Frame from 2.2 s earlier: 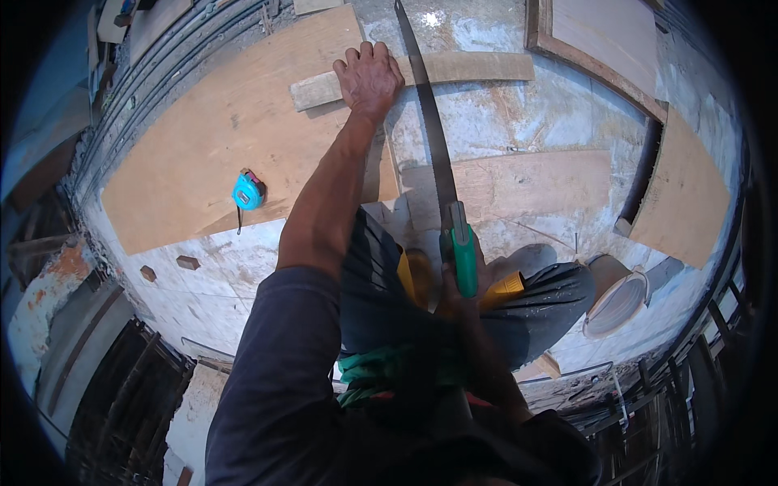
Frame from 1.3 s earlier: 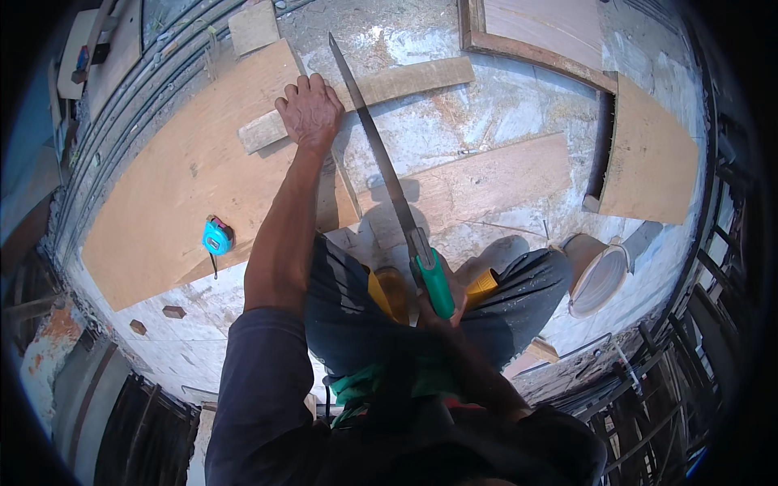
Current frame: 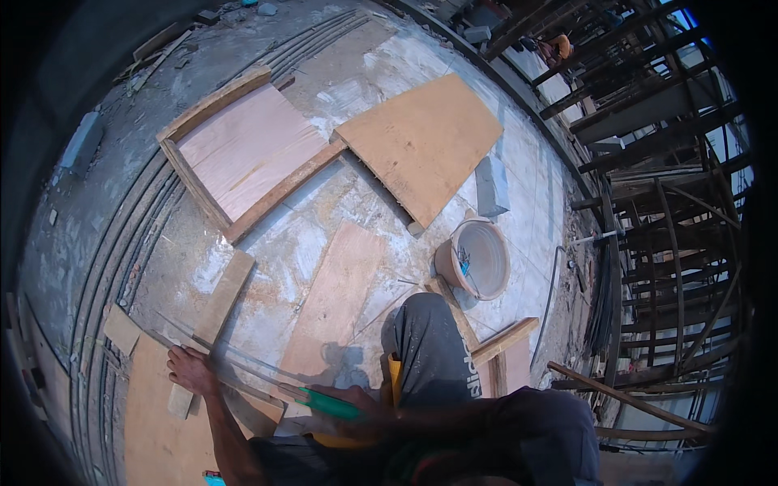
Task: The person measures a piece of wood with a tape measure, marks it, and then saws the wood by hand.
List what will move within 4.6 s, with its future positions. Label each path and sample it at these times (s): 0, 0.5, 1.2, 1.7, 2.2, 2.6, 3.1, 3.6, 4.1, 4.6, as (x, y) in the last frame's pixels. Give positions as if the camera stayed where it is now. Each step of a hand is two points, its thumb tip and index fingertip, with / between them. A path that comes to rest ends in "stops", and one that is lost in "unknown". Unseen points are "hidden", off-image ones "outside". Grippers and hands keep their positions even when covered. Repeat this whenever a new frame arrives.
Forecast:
hand saw with green handle: (265, 377) (229, 357) (270, 375) (265, 376) (232, 354) (245, 364) (217, 365) (220, 369) (216, 363) (230, 371)
left hand: (190, 346)/(186, 351) (188, 347)/(185, 352) (194, 345)/(191, 348) (193, 343)/(190, 346) (190, 342)/(188, 346) (193, 344)/(190, 348) (185, 350)/(180, 354) (185, 359)/(160, 355) stops
right hand: (313, 410)/(300, 384) (298, 398)/(277, 371) (333, 408)/(310, 384) (331, 406)/(309, 381) (301, 389)/(277, 363) (313, 395)/(289, 367) (274, 391)/(249, 364) (277, 406)/(255, 380) (275, 399)/(250, 370) (297, 412)/(270, 382)

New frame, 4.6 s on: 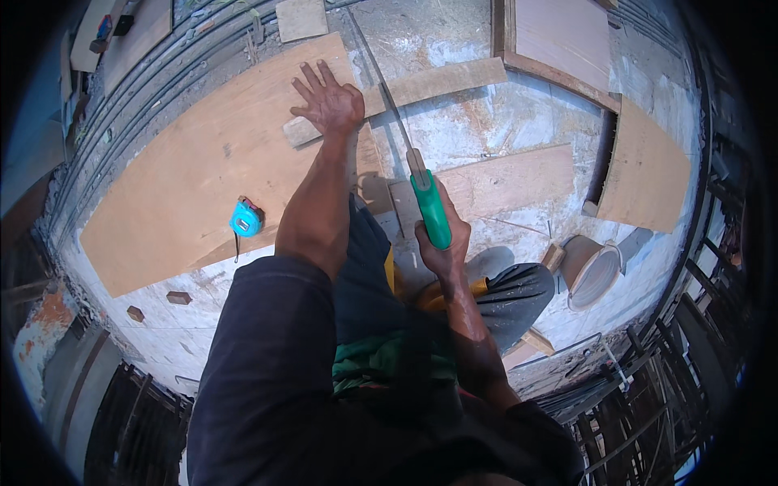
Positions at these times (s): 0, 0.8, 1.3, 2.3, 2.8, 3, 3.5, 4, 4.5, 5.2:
hand saw with green handle: (406, 139) (405, 118) (403, 121) (430, 197) (429, 200) (406, 117) (413, 149) (418, 186) (424, 205) (421, 140)
wooden plank: (394, 94) (393, 93) (388, 94) (387, 89) (388, 93) (393, 87) (391, 90) (384, 90) (386, 96) (386, 71)
left hand: (346, 88)/(317, 64) (353, 86)/(324, 60) (352, 86)/(322, 59) (345, 86)/(322, 61) (349, 82)/(328, 55) (352, 82)/(331, 56) (353, 82)/(331, 56) (344, 83)/(325, 55) (349, 82)/(331, 54) (345, 74)/(320, 46)
right hand: (423, 227)/(436, 183) (440, 218)/(446, 172) (435, 216)/(443, 169) (453, 269)/(463, 230) (450, 267)/(461, 229) (423, 197)/(436, 155) (428, 226)/(444, 187) (430, 256)/(442, 222) (436, 275)/(445, 242) (441, 210)/(450, 168)

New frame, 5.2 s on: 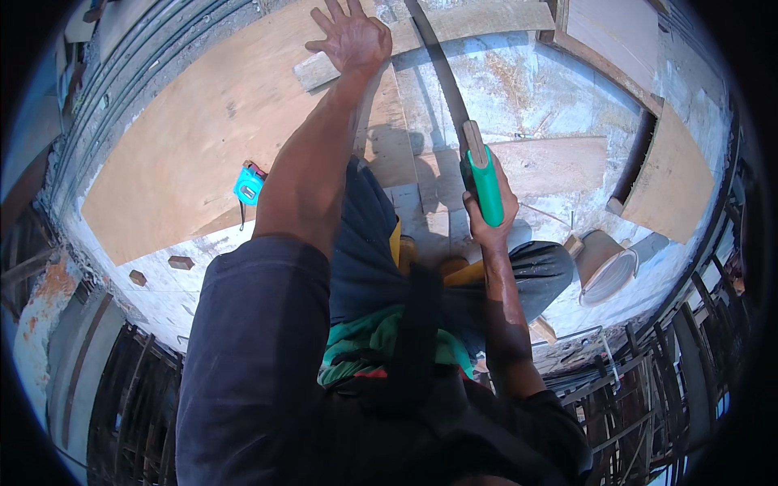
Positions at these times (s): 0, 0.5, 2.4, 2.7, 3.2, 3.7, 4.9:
hand saw with green handle: (458, 112) (425, 140) (432, 96) (444, 156) (432, 111) (428, 86) (432, 118)
wooden plank: (423, 30) (415, 55) (421, 61) (415, 58) stops
left hand: (374, 29)/outside (366, 37)/(338, 13) (379, 45)/(354, 12) (375, 45)/(348, 13) (373, 39)/(351, 11) (379, 41)/(351, 10) (367, 41)/(346, 12)
right hand: (473, 192)/(489, 148) (431, 220)/(453, 179) (442, 191)/(459, 144) (458, 255)/(477, 214) (446, 191)/(463, 145) (436, 156)/(456, 110) (445, 205)/(461, 162)

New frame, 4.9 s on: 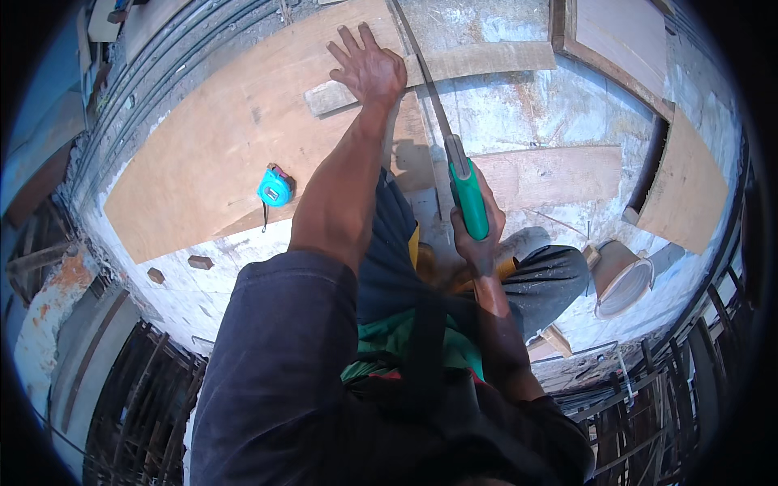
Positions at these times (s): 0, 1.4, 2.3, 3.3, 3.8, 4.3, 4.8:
hand saw with green handle: (445, 128) (443, 127) (446, 102) (458, 132) (572, 135) (542, 164) (542, 179)
wooden plank: (428, 67) (425, 62) (428, 57) (346, 87) (344, 86) (363, 70) (360, 75)
left hand: (384, 54)/(363, 27) (383, 51)/(363, 23) (387, 49)/(366, 20) (385, 51)/(358, 24) (386, 45)/(360, 26) (382, 55)/(355, 25) (279, 157)/(253, 138)
right hand: (459, 211)/(473, 169) (460, 214)/(475, 167) (468, 197)/(482, 152) (477, 218)/(492, 177) (594, 236)/(600, 199) (542, 240)/(547, 218) (537, 130)/(535, 120)

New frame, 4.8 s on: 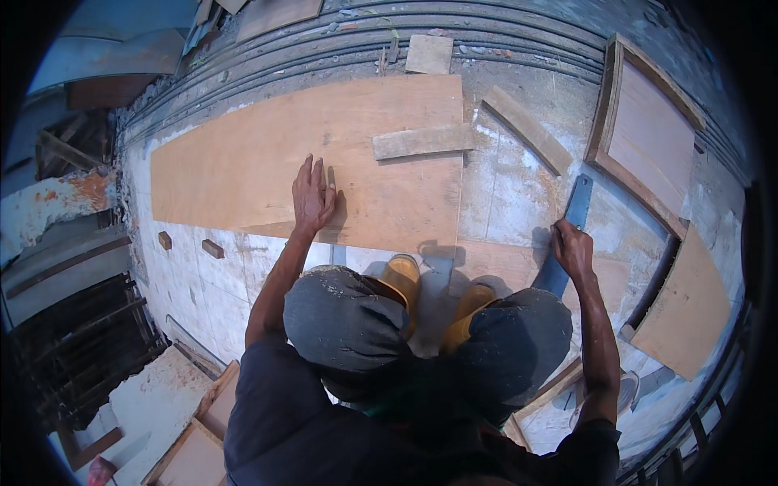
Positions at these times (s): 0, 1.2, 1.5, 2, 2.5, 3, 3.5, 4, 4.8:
turquoise tape measure: hidden (414, 229) (413, 216) (393, 192) (307, 182) (303, 183) (304, 181) (313, 178) (320, 196)
wooden plank: (423, 142) (420, 143) (404, 129) (384, 136) stops
short wooden plank piece: (528, 129) (528, 129) (528, 129) (528, 129) (528, 129) (528, 129) (528, 129) (528, 129) (513, 122)
left hand: (331, 184)/(316, 158) (418, 254)/(432, 222) (421, 243)/(430, 205) (409, 213)/(406, 176) (311, 187)/(328, 171) (308, 184)/(326, 174) (312, 184)/(327, 175) (320, 180)/(337, 170) (325, 201)/(343, 192)
right hand: (557, 233)/(558, 224) (462, 152)/(466, 120) (447, 124)/(452, 102) (437, 168)/(445, 168) (457, 110)/(466, 107) (449, 112)/(458, 114) (447, 109)/(457, 108) (446, 112)/(453, 113) (515, 123)/(526, 102)

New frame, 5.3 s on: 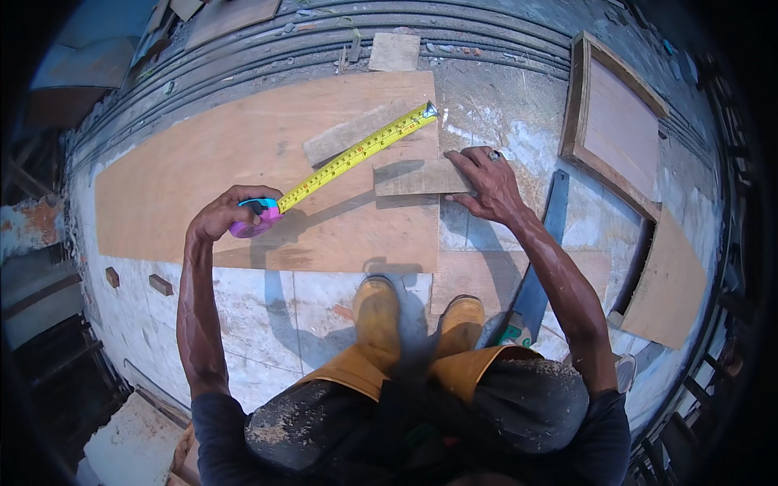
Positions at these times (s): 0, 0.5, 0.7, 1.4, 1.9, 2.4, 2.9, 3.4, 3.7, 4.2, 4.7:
turquoise tape measure: (257, 216) (291, 225) (309, 226) (339, 224) (348, 195) (348, 196) (346, 195) (338, 207) (328, 213) (338, 207) (348, 205)
short wooden plank piece: (428, 179) (413, 191) (413, 191) (413, 191) (423, 183) stops
left hand: (251, 222)/(281, 199) (298, 233)/(316, 220) (322, 229)/(333, 217) (348, 230)/(354, 222) (358, 205)/(358, 196) (362, 207)/(357, 202) (361, 205)/(356, 201) (354, 204)/(351, 202) (351, 198)/(345, 206) (370, 192)/(343, 189) (380, 189)/(352, 190)
right hand: (453, 199)/(451, 155) (485, 171)/(483, 163) (470, 161)/(473, 154) (485, 152)/(487, 148) (500, 155)/(502, 150) (500, 154)/(501, 149) (495, 158)/(497, 148) (494, 160)/(493, 152) (501, 169)/(507, 158) (499, 342)/(516, 324) (500, 346)/(521, 327)

